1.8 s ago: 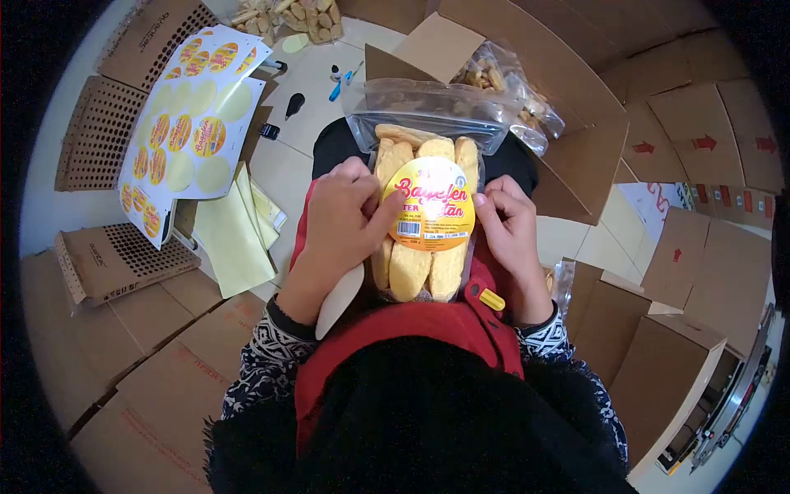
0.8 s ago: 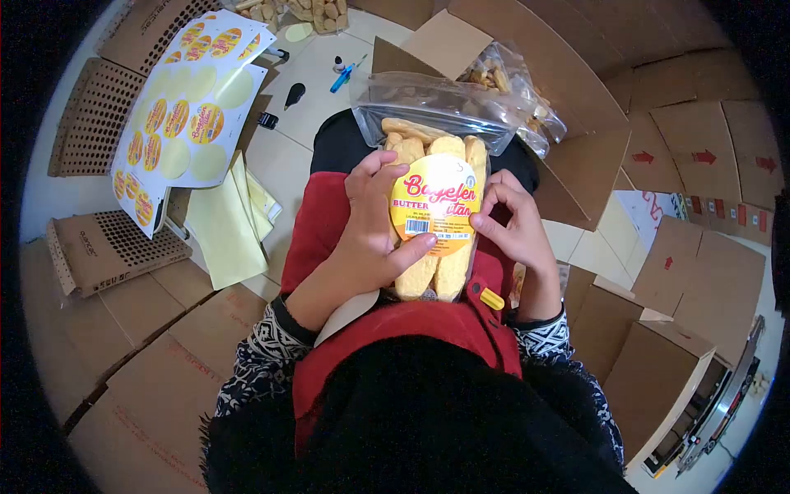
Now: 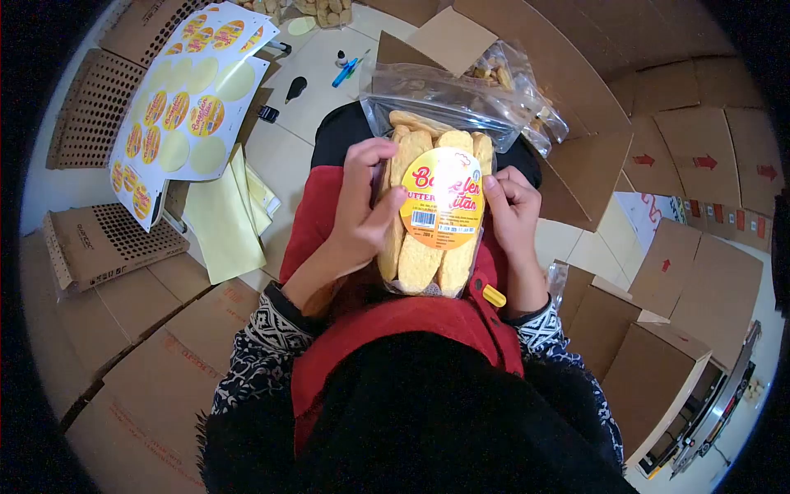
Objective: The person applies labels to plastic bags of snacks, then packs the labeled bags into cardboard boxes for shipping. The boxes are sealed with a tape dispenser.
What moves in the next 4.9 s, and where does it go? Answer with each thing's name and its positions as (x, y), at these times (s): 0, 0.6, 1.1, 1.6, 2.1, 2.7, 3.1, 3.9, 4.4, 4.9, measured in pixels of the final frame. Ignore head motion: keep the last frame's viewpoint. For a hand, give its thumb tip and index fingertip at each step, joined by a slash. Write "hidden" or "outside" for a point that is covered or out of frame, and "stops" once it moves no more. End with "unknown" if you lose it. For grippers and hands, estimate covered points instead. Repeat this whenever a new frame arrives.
clear bag of biscuits: (438, 191) (439, 191) (439, 191) (440, 191) (438, 194) (457, 203) (490, 220) (611, 249) (604, 267) (558, 259)
round yellow label sticker: (323, 294) (326, 287) (326, 286) (327, 284) (333, 283) (332, 305) (330, 326) (355, 300) (365, 307) (370, 306)
left hand: (407, 197)/(398, 154) (400, 186)/(394, 155) (402, 185)/(395, 155) (403, 185)/(396, 155) (406, 184)/(399, 154) (426, 219)/(424, 187) (445, 267)/(453, 219) (444, 260)/(449, 249) (443, 272)/(444, 262) (446, 266)/(443, 261)
right hand: (484, 181)/(487, 196) (486, 177)/(487, 190) (486, 177)/(488, 189) (488, 177)/(494, 191) (490, 176)/(508, 152) (549, 170)/(538, 150) (570, 191)/(546, 168) (677, 273)/(674, 250) (628, 299)/(629, 291) (570, 282)/(576, 281)

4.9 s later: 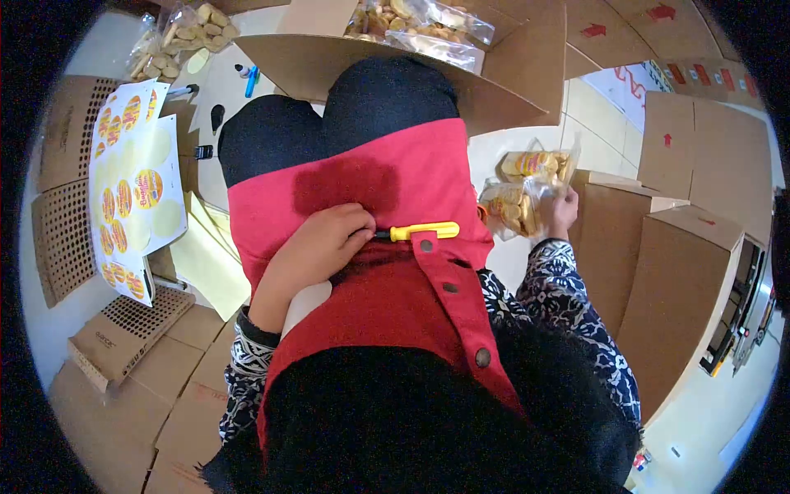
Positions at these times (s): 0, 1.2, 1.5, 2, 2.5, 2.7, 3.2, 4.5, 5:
clear bag of biscuits: (541, 167) (526, 160) (526, 160) (526, 160) (526, 160) (526, 160) hidden hidden hidden
clear bag of biscuits: (434, 51) (434, 51) (434, 51) (406, 59) (433, 40) outside (314, 118) (290, 159) (281, 164)
round yellow label sticker: (306, 304) (261, 280) (257, 213) outside outside hidden hidden (292, 155) (243, 184)
left hand: (370, 233)/(368, 229) (311, 99)/(319, 93) (251, 61)/(255, 52) (210, 75)/(213, 67) (205, 80)/(211, 72) (221, 71)/(229, 61) (163, 118)/(246, 61) (204, 152)/(183, 126) (214, 209)/(203, 201)
right hand: (562, 188)/(569, 185) (285, 234)/(260, 213) (318, 220)/(304, 215) (432, 45)/(414, 17) (463, 36)/outside outside unknown

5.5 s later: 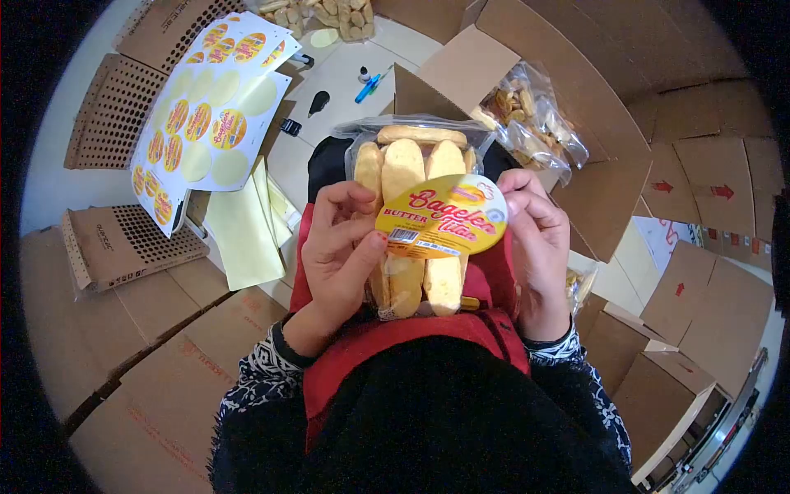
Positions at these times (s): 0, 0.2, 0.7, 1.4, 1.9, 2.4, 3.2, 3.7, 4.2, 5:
round yellow label sticker: (442, 216) (434, 212) (434, 232) (428, 225) stops
left hand: (380, 239)/(391, 225) (382, 246)/(388, 230) (393, 258)/(392, 258) (382, 242)/(384, 247) (382, 240)/(383, 248) (391, 237)/(373, 252) (372, 203)/(361, 216) stops
right hand: (496, 215)/(490, 210) (481, 235)/(480, 219) (474, 227)/(476, 232) (467, 219)/(472, 228) (466, 222)/(473, 227) (465, 211)/(479, 221) (477, 199)/(485, 211) (477, 199)/(486, 213) unknown

